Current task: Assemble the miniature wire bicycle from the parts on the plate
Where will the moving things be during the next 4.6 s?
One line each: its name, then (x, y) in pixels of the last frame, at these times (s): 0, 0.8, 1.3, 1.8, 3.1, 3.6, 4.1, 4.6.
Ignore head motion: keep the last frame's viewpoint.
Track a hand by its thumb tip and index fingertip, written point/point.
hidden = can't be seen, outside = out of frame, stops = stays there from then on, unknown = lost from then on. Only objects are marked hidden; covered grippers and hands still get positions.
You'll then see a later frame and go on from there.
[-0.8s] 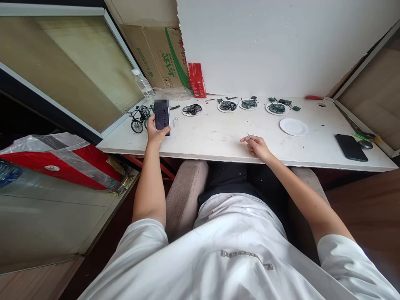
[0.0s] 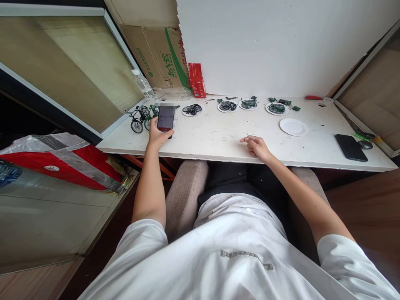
dark smartphone: (166, 118) (170, 127) (171, 129) (173, 128) (168, 132) stops
white paper plate: (192, 111) (192, 111) (192, 111) (192, 111) (193, 112) (205, 120) (211, 124) (213, 124)
black miniature bicycle frame and parts: (193, 109) (193, 109) (193, 109) (193, 109) (195, 111) (206, 117) (213, 122) (214, 122)
left hand: (175, 130)/(162, 117) (175, 139)/(165, 130) (176, 139)/(168, 133) (182, 136)/(174, 128) (212, 120)/(205, 119) (220, 130)/(216, 121) (228, 133)/(228, 126) (208, 124)/(205, 119)

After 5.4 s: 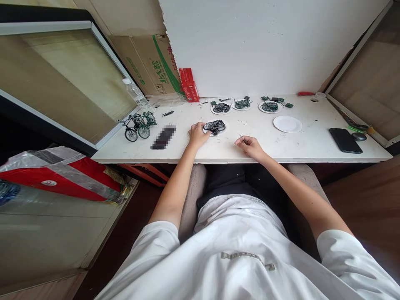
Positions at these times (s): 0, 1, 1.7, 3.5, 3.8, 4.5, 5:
white paper plate: (214, 127) (221, 130) (221, 130) (235, 131) (234, 130) (224, 128) (214, 125)
black miniature bicycle frame and parts: (216, 126) (222, 128) (223, 128) (237, 130) stops
left hand: (208, 132)/(206, 126) (213, 134)/(214, 129) (211, 132)/(211, 131) (230, 135)/(226, 129) (226, 132)/(222, 125) (214, 126)/(214, 124) (204, 124)/(205, 120)
right hand: (235, 142)/(236, 145) (235, 143)/(236, 145) (236, 144)/(235, 146) (244, 141)/(247, 136) (244, 140)/(247, 136) (247, 140)/(247, 138) (248, 141)/(247, 138)

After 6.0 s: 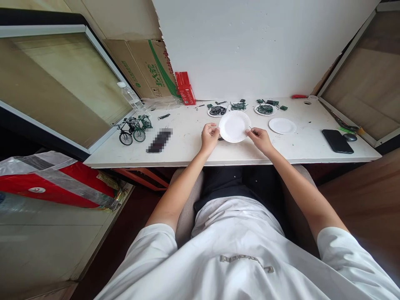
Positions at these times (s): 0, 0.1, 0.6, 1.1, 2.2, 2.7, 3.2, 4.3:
white paper plate: (235, 127) (239, 126) (282, 122) (282, 125) stops
left hand: (218, 128)/(215, 126) (219, 129)/(217, 127) (217, 133)/(218, 131) (219, 133)/(219, 132) (231, 144)/(233, 133) (230, 143)/(227, 131) (230, 142)/(230, 133) (223, 140)/(230, 135)
right hand: (245, 129)/(253, 138) (249, 127)/(258, 135) (294, 126)/(295, 130) (295, 130)/(295, 133) (297, 130)/(297, 130) (297, 130)/(297, 130) (296, 130)/(296, 131) (247, 131)/(244, 133)

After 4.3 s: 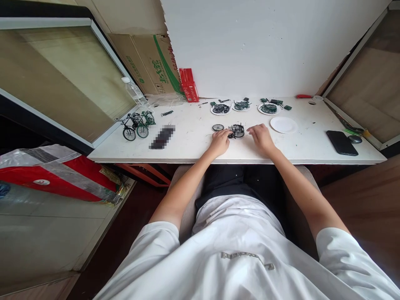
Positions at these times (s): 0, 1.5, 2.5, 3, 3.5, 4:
right hand: (250, 131)/(247, 133) (243, 138)/(240, 139) (243, 138)/(241, 138) (247, 137)/(242, 132) (251, 132)/(248, 124) (252, 129)/(250, 124)

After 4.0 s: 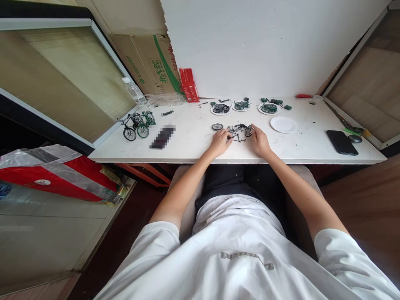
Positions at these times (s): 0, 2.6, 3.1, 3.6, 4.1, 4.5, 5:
left hand: (231, 139)/(232, 138) (223, 139)/(224, 130) (224, 138)/(227, 138) stops

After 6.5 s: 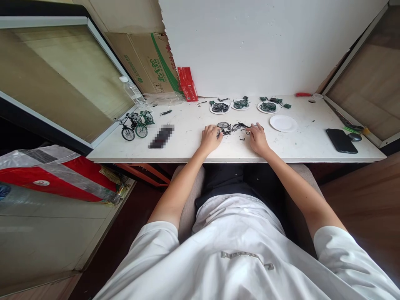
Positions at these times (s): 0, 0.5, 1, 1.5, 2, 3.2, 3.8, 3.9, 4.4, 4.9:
right hand: (250, 133)/(244, 130) (249, 132)/(243, 129) (254, 127)/(248, 125) (250, 135)/(242, 133) (251, 134)/(244, 131) (253, 134)/(245, 129) (257, 131)/(253, 124) stops

